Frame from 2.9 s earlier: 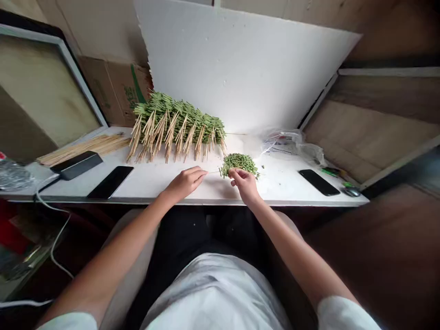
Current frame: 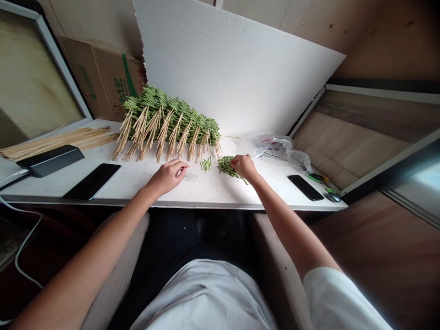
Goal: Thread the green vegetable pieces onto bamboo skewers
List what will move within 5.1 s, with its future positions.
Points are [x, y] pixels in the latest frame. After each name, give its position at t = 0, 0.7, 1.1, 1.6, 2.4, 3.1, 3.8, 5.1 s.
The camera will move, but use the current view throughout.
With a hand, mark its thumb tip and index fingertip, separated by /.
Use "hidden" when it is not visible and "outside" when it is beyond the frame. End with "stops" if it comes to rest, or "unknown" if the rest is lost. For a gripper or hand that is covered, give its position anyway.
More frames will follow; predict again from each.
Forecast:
bamboo skewer with green pieces: [197, 165] [205, 168] stops
green vegetable piece: hidden [243, 159] [237, 166] [237, 167] [233, 170] [233, 169] [239, 165] [238, 165]
left hand: [186, 169]/[189, 170] [194, 172]/[197, 171] stops

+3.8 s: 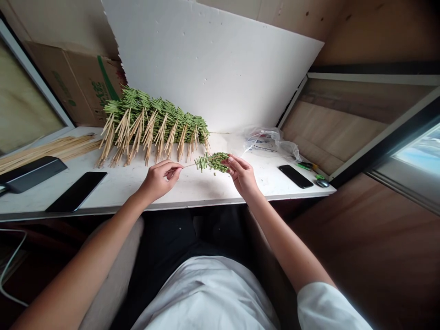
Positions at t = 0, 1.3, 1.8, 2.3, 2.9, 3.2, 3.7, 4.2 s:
green vegetable piece: [225, 160] [224, 160] [225, 161] [223, 163] [221, 166] [220, 166] [216, 172] [203, 161]
right hand: [229, 159]/[228, 156] [229, 158]/[227, 156] [228, 159]/[225, 159] [227, 160]/[226, 159] [225, 161]/[224, 162] [224, 162]/[222, 164] [217, 165]/[216, 168] [215, 173]/[218, 178]

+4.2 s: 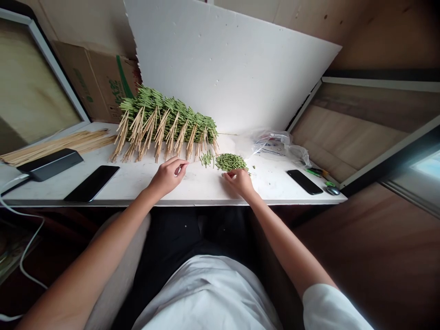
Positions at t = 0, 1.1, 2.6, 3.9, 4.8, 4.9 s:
bamboo skewer with green pieces: [196, 161] [199, 161] [205, 164] [204, 168] stops
green vegetable piece: hidden [240, 159] [231, 162] [223, 170] stops
left hand: [185, 166]/[188, 166] [188, 166]/[192, 164] [191, 169]/[197, 167] [191, 172]/[199, 170] stops
right hand: [223, 174]/[226, 178] [240, 159]/[241, 156] [237, 159]/[236, 159] [233, 163]/[231, 163] [227, 166]/[226, 168] [226, 166]/[226, 169]

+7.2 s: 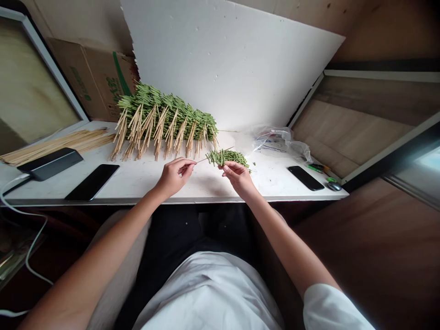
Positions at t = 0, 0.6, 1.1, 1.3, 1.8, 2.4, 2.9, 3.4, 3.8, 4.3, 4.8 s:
green vegetable piece: [223, 163] [239, 155] [242, 153] [245, 156] [241, 154] [240, 153] [238, 154] [237, 154] [237, 154] [240, 151] [237, 153]
right hand: [224, 167]/[224, 165] [238, 158]/[236, 157] [242, 157]/[241, 156] [241, 160]/[240, 157] [240, 158]/[236, 160] stops

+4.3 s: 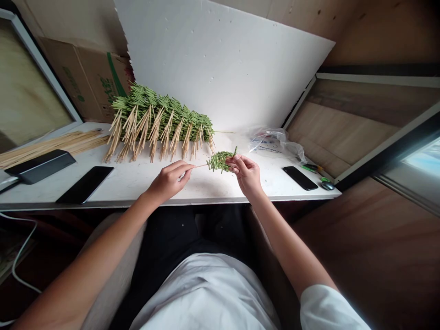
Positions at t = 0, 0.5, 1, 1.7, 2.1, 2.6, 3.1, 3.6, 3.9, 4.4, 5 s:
bamboo skewer with green pieces: [203, 165] [202, 167] [202, 166] [198, 166] [189, 164] [185, 160] [184, 159] [184, 159] [185, 161] [196, 164] [200, 167]
green vegetable piece: [235, 152] [232, 154] [223, 166] [220, 163] [207, 159] hidden hidden hidden hidden hidden hidden
green vegetable piece: hidden hidden hidden hidden hidden hidden hidden [219, 152] [224, 150] [236, 157] [234, 159]
left hand: [189, 171]/[197, 169] [189, 172]/[197, 170] [190, 172]/[197, 170] [187, 170]/[191, 169] [179, 167]/[183, 167] [175, 164]/[179, 164] [174, 163]/[178, 164] [174, 164]/[178, 164] [176, 165]/[180, 165] [185, 168]/[189, 168] [189, 170]/[193, 170]
right hand: [235, 156]/[231, 158] [233, 158]/[230, 159] [226, 161]/[225, 162] [232, 157]/[225, 161] [228, 166]/[224, 164] unknown

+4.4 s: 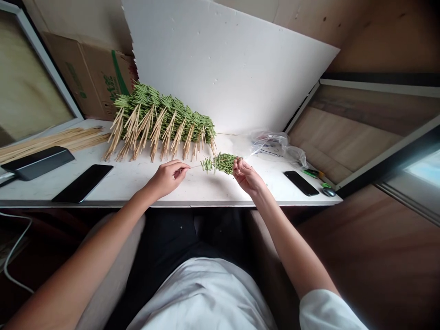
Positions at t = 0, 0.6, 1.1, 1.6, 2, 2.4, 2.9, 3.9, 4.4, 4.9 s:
bamboo skewer with green pieces: [197, 166] [201, 169] [200, 169] [200, 169] [200, 168] [201, 169] [204, 171] [203, 173] [196, 170] [191, 167]
green vegetable piece: [238, 159] [237, 162] [232, 166] [230, 166] [229, 167] [229, 167] [229, 168] [220, 173] [211, 179] [211, 179]
left hand: [186, 170]/[190, 169] [190, 172]/[194, 171] [189, 172]/[193, 172] [188, 172]/[193, 172] [188, 172]/[194, 171] [188, 172]/[194, 172] [192, 175]/[198, 175] [194, 176]/[197, 177] [187, 173]/[190, 174] [181, 171]/[185, 171]
right hand: [236, 160]/[236, 159] [234, 163]/[235, 159] [234, 163]/[234, 169] [234, 162]/[229, 164] [234, 162]/[229, 164] [234, 162]/[229, 165] [232, 164]/[228, 166] [227, 163]/[222, 170] [228, 166]/[224, 169] [212, 181]/[214, 181]

